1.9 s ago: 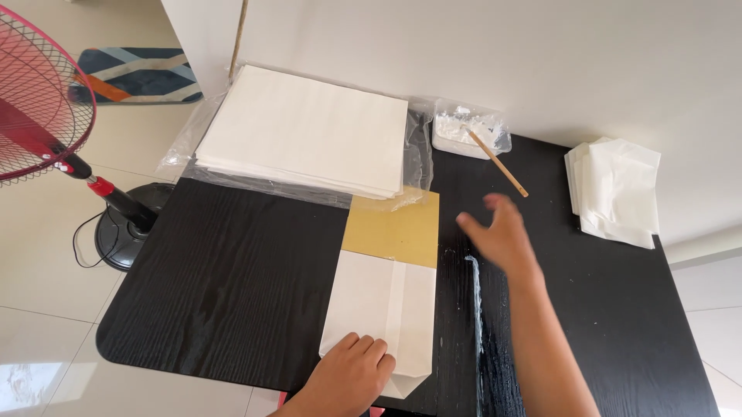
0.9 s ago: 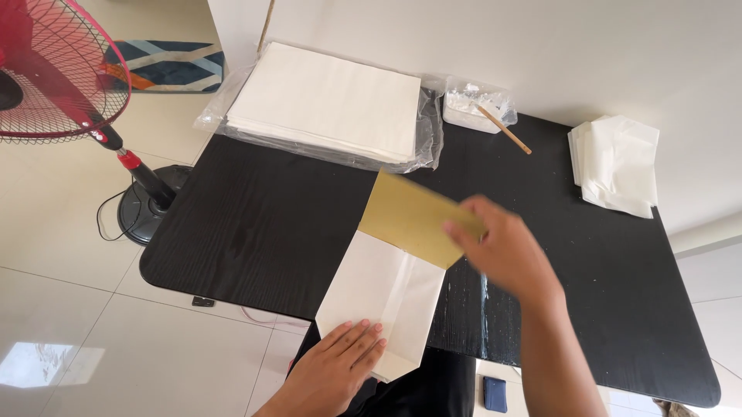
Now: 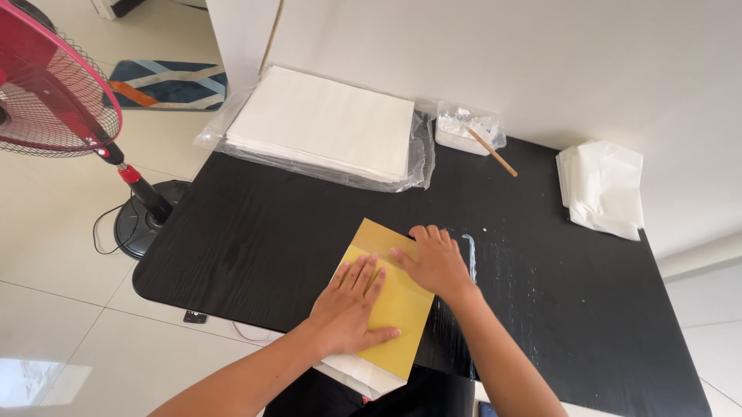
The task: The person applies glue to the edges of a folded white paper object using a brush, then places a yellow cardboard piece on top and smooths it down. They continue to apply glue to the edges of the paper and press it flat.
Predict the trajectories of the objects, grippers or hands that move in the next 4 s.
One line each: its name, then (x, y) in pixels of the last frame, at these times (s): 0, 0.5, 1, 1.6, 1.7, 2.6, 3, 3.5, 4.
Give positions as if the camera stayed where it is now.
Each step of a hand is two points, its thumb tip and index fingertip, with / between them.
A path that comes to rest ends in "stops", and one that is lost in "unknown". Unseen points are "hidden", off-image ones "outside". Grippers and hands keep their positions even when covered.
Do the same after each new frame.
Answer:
yellow cardboard template: (388, 295) (406, 287) (444, 286) (429, 279) (447, 269) (387, 241) stops
folded white paper bag: (362, 371) (349, 346) (347, 299) (330, 298) (327, 295) (381, 284) (536, 286) (603, 188) (608, 187)
left hand: (400, 329)/(384, 269) (346, 296)/(331, 274) (344, 310)/(343, 312) (306, 317)/(306, 324) (280, 320)/(278, 325) (336, 255)/(328, 264) (436, 245)/(450, 233) (332, 280)/(332, 273) (346, 252)/(337, 232)
right hand: (395, 251)/(411, 236) (458, 235)/(483, 262) (532, 265)/(539, 308) (514, 252)/(520, 290) (534, 237)/(542, 276) (464, 195)/(429, 211) (582, 287)/(584, 281) (618, 191)/(648, 194) (620, 201)/(641, 195)

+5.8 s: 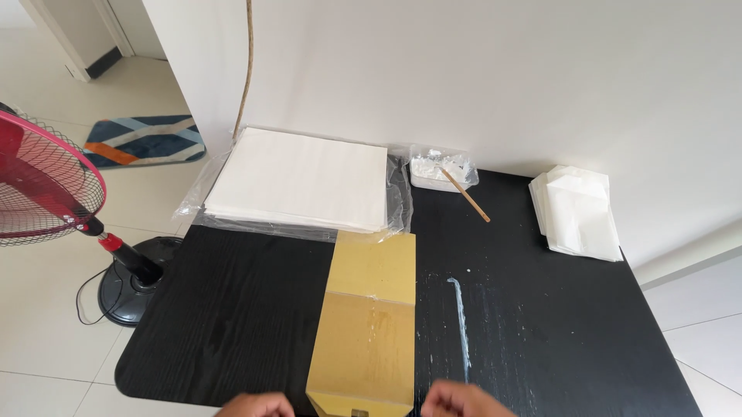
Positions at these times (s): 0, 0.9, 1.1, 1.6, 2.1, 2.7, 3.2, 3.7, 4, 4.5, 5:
yellow cardboard template: (366, 322) (366, 322) (366, 322) (366, 322) (366, 322) (366, 322) (388, 302) (387, 311) (388, 311) (388, 305) (377, 313)
white paper sheet: (301, 177) (301, 177) (301, 177) (302, 177) (310, 195) (275, 312) (274, 337) (272, 369) (277, 345) (283, 348) (278, 355)
left hand: outside (345, 385)/(347, 328) (344, 389)/(346, 326) (331, 341)/(324, 288) (324, 234)/(325, 224) (243, 391)/(236, 389) unknown
right hand: (421, 410)/outside (389, 225)/(378, 213) (392, 224)/(382, 214) (383, 208)/(379, 208) (393, 246)/(392, 245) (391, 409)/(386, 382) (439, 351)/(430, 342) (433, 366)/(425, 367) (434, 365)/(427, 365) (438, 355)/(428, 354) (421, 364)/(413, 359)

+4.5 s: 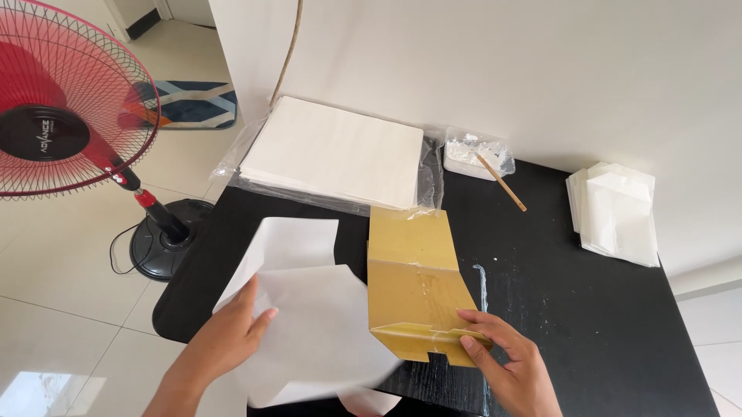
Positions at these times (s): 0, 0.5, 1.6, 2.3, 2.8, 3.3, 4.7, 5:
yellow cardboard template: (416, 287) (405, 294) (390, 285) (393, 280) (391, 276) (393, 275) stops
white paper sheet: (307, 319) (301, 325) (342, 318) (350, 314) (358, 316) stops
left hand: (273, 313)/(253, 275) (286, 328)/(273, 284) (326, 323)/(303, 292) (328, 316)/(315, 292) (329, 321)/(315, 294) (332, 321)/(318, 293) stops
right hand: (465, 341)/(454, 339) (448, 348)/(439, 342) (412, 356)/(409, 352) (416, 349)/(414, 340) (415, 347)/(410, 335) (420, 347)/(417, 331) stops

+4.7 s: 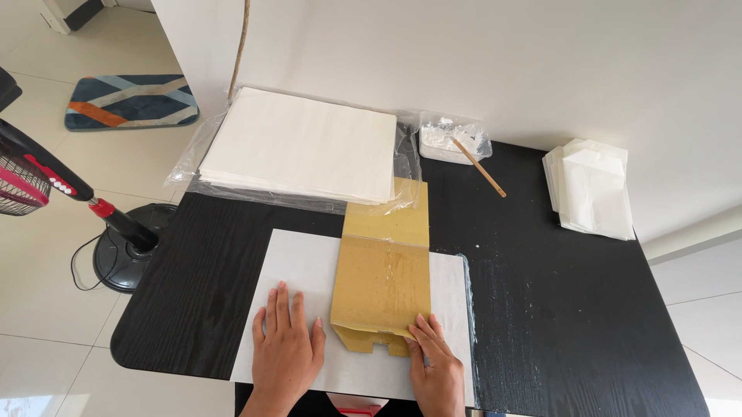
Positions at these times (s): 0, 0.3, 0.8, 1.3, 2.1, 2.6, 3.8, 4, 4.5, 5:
white paper sheet: (342, 315) (342, 315) (342, 315) (342, 315) (342, 315) (342, 315) (342, 315) (337, 317) (361, 322) (377, 314)
left hand: (318, 323)/(300, 295) (319, 323)/(300, 295) (318, 324)/(300, 296) (318, 324)/(300, 296) (318, 323)/(300, 296) (318, 323)/(300, 294) (293, 334)/(255, 297) (297, 339)/(259, 299) (253, 306)/(262, 267) (322, 286)/(315, 253)
right hand: (410, 342)/(409, 327) (407, 343)/(405, 329) (408, 343)/(405, 328) (405, 343)/(404, 328) (411, 350)/(404, 332) (412, 350)/(402, 334) (398, 363)/(400, 333) (396, 364)/(400, 333) (398, 363)/(401, 332) (409, 354)/(401, 335)

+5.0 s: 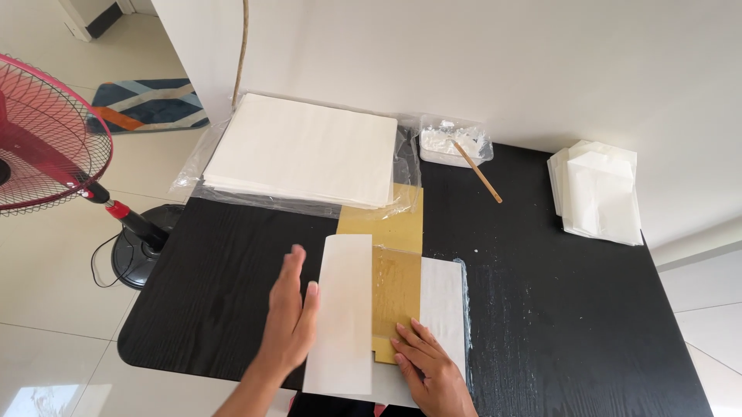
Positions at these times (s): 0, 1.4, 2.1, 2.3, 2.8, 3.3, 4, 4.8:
white paper sheet: (365, 319) (383, 330) (382, 332) (381, 329) (366, 326) (366, 328) (366, 328) (369, 322)
left hand: (311, 291)/(307, 258) (390, 314)/(365, 264) (374, 385)/(374, 301) (364, 394)/(366, 318) (363, 332)/(363, 272) (369, 347)/(376, 278) (390, 316)/(385, 277) (391, 331)/(387, 266)
right hand: (399, 358)/(393, 339) (415, 271)/(425, 249) (435, 311)/(462, 301) (438, 309)/(442, 326) (392, 308)/(398, 322) (388, 312)/(390, 321) (385, 319)/(385, 291) (410, 390)/(412, 371)

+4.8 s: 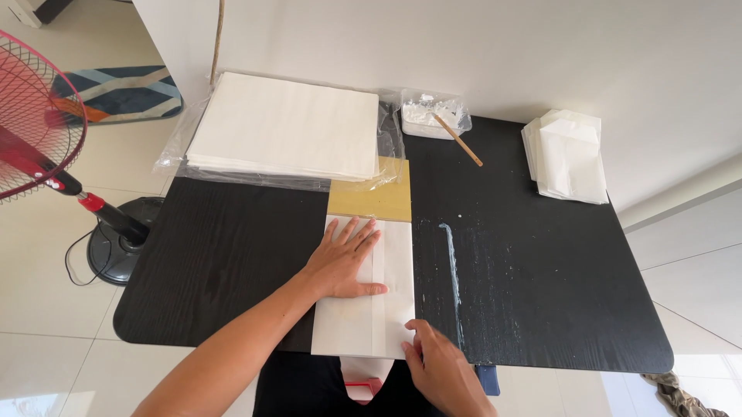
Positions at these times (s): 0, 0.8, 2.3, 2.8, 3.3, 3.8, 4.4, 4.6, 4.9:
left hand: (387, 292)/(379, 233) (380, 284)/(379, 232) (378, 284)/(378, 233) (378, 285)/(378, 234) (378, 285)/(377, 233) (379, 284)/(379, 233) (377, 266)/(370, 222) (408, 280)/(375, 224) (415, 283)/(385, 226)
right hand: (408, 344)/(408, 328) (349, 358)/(342, 320) (330, 395)/(314, 319) outside/(316, 360) outside/(328, 385) (315, 407)/(297, 334) (417, 317)/(452, 281) (436, 323)/(471, 289) (451, 315)/(479, 291)

